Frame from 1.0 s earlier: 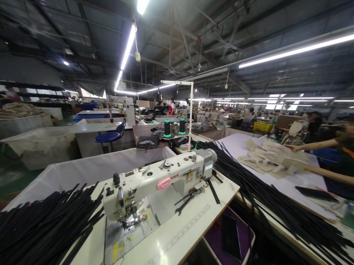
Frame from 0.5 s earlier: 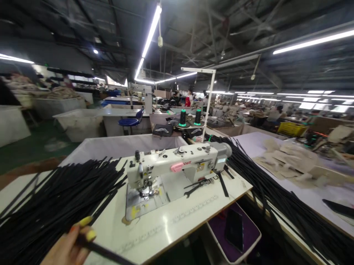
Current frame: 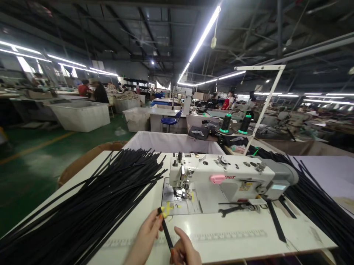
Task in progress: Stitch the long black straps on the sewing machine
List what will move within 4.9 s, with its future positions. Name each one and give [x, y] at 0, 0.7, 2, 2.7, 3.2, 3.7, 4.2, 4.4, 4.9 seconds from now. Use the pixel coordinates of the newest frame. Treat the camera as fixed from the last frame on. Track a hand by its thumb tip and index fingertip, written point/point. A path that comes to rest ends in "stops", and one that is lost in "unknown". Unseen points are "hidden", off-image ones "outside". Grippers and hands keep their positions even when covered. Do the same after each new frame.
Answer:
long black strap: [167, 234] [174, 221] [175, 220] [176, 230] [177, 228] [180, 230] [182, 233] [177, 230] [179, 241]
small thread snips: hidden [181, 209] [184, 213] hidden hidden hidden [201, 253] [183, 229] [171, 206]
left hand: [163, 216]/[164, 213] [171, 209]/[175, 201] [169, 209]/[176, 202] [170, 211]/[176, 203] [167, 199]/[173, 196] unknown
right hand: [172, 246]/[174, 228] [177, 213]/[172, 207] [177, 218]/[175, 207] [178, 253]/[176, 237] [179, 253]/[177, 239] unknown

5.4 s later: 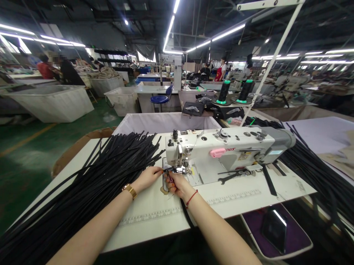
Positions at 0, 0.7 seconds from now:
long black strap: [185, 211] [179, 203]

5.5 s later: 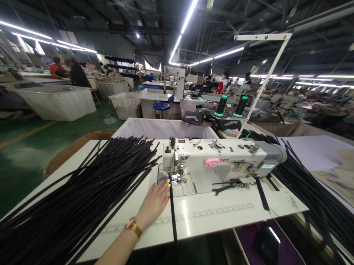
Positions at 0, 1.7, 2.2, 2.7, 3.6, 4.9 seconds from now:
long black strap: [173, 217] [173, 216] [173, 216] [172, 215] [170, 187] hidden
left hand: [168, 196]/[171, 187] [168, 196]/[171, 187] [168, 196]/[171, 186] [168, 196]/[171, 186] [168, 196]/[171, 186] [165, 172]/[169, 171]

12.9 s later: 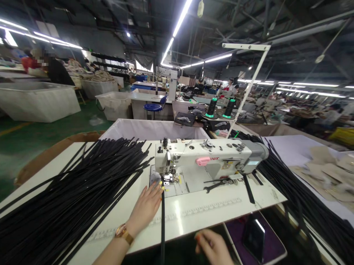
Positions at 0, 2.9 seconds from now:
left hand: [160, 198]/[165, 189] [154, 190]/[159, 183]
right hand: [205, 222]/[204, 234] [166, 208]/[164, 198]

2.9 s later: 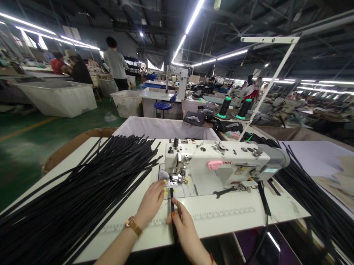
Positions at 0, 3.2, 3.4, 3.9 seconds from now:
long black strap: [173, 213] [173, 205] [173, 210] [174, 220]
small thread snips: [179, 209] hidden hidden [167, 185]
left hand: [162, 190]/[167, 183] [162, 171]/[161, 175] [160, 177]/[160, 180] [160, 176]/[159, 181]

